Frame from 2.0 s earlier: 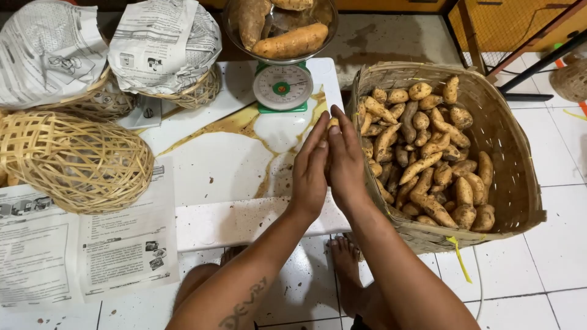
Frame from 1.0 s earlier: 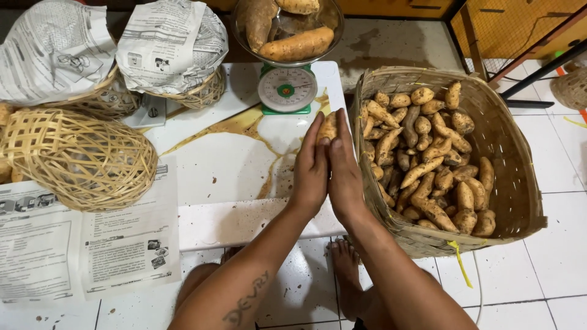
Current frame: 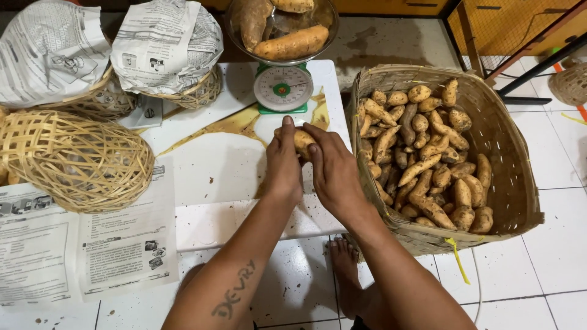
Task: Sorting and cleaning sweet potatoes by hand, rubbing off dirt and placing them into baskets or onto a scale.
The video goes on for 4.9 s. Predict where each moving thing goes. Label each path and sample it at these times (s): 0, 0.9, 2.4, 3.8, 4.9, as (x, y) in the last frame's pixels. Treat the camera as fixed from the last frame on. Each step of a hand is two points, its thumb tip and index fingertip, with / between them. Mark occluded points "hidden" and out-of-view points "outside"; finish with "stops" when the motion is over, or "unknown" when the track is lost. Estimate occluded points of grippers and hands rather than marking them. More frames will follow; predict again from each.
tapered tan sweet potato: (303, 142) (304, 140) (321, 120) (314, 17) (315, 22)
left hand: (290, 117)/(300, 130) (285, 123)/(303, 108) (319, 130)/(296, 94) (321, 53)/(300, 33) (319, 54)/(299, 28)
right hand: (313, 144)/(302, 125) (307, 154)/(296, 125) (324, 138)/(328, 110) (325, 16)/(316, 1) (342, 10)/outside

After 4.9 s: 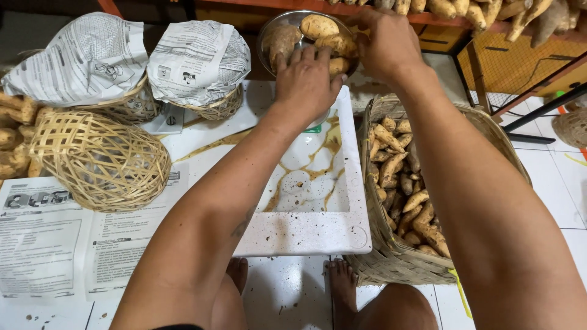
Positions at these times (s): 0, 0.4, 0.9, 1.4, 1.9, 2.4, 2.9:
tapered tan sweet potato: (338, 44) (340, 42) (115, 12) stops
left hand: (341, 75)/(324, 50) (344, 80)/(333, 48) (316, 102)/(318, 82) (328, 132)/(323, 119) (330, 171)/(327, 170) (327, 171)/(331, 156) (331, 172)/(327, 172)
right hand: (366, 37)/(355, 21) (362, 59)/(355, 28) (340, 94)/(334, 61) (334, 127)/(335, 113) (329, 156)/(331, 157) (331, 167)/(332, 154) (331, 165)/(331, 160)

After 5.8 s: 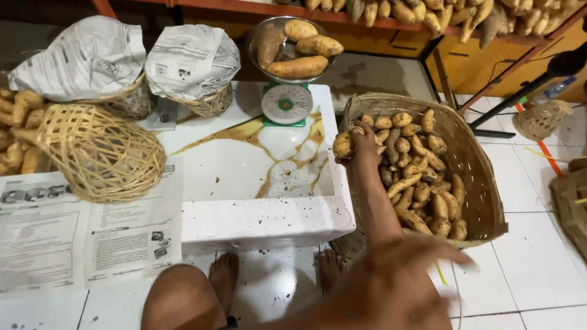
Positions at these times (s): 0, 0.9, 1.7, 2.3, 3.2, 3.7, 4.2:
small round dirt-spotted sweet potato: (344, 144) (326, 143) (323, 144) (319, 148) (318, 148) (316, 155) (315, 166)
left hand: (418, 259)/(429, 227) (334, 145)/(328, 139) (334, 147)/(325, 139) (330, 155)/(319, 143) (326, 156)/(317, 146) (324, 160)/(311, 157) (321, 168)/(307, 173)
right hand: (354, 133)/(354, 122) (341, 143)/(336, 128) (343, 143)/(338, 132) (342, 151)/(339, 145) (341, 151)/(337, 143) (339, 157)/(333, 152) (335, 166)/(333, 166)

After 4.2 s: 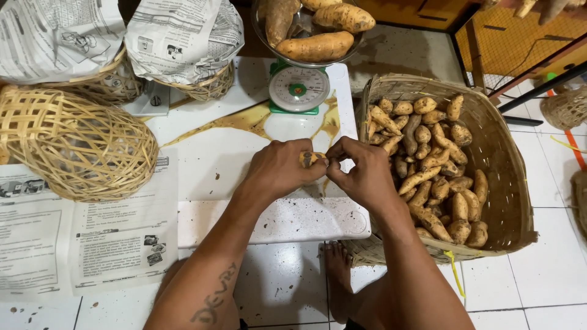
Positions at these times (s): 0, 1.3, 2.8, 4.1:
small round dirt-spotted sweet potato: (311, 159) (311, 145) (321, 137) (324, 143)
left hand: (318, 163)/(303, 167) (316, 151)/(313, 136) (333, 148)/(321, 119) (330, 154)/(334, 129)
right hand: (332, 159)/(330, 159) (326, 152)/(333, 145) (343, 144)/(343, 135) (341, 146)/(342, 136)

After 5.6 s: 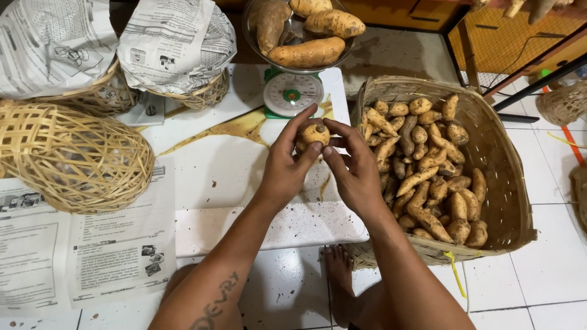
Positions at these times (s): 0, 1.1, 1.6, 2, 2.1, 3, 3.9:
small round dirt-spotted sweet potato: (315, 135) (342, 151) (351, 148) (349, 157) (350, 157) (352, 151) (358, 153)
left hand: (319, 145)/(316, 110) (344, 165)/(352, 132) (353, 162)/(359, 127) (360, 169)/(360, 140) (359, 169)/(359, 141) (357, 164)/(353, 122) (367, 165)/(361, 129)
right hand: (327, 149)/(327, 122) (355, 142)/(337, 137) (377, 142)/(357, 129) (365, 149)/(359, 148) (369, 148)/(361, 149) (366, 151)/(362, 136) (371, 160)/(361, 139)

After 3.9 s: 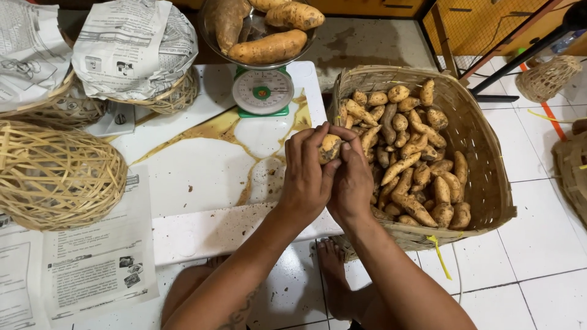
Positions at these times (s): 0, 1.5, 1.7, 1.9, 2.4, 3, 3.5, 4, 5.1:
small round dirt-spotted sweet potato: (329, 148) (317, 155) (317, 155) (319, 155) (315, 162) (323, 157) (325, 151) (317, 157) (296, 160)
left hand: (337, 158)/(328, 123) (329, 164)/(312, 136) (330, 166)/(311, 141) (313, 148)/(318, 141) (334, 181)/(321, 157) (341, 173)/(325, 143) (339, 159)/(330, 141) (299, 136)/(325, 143) (275, 145)/(291, 144)
right hand: (344, 154)/(332, 133) (331, 152)/(315, 134) (337, 156)/(323, 137) (337, 157)/(326, 137) (339, 153)/(322, 148) (353, 141)/(350, 134) (340, 149)/(328, 135) (322, 157)/(310, 130) (290, 162)/(278, 139)

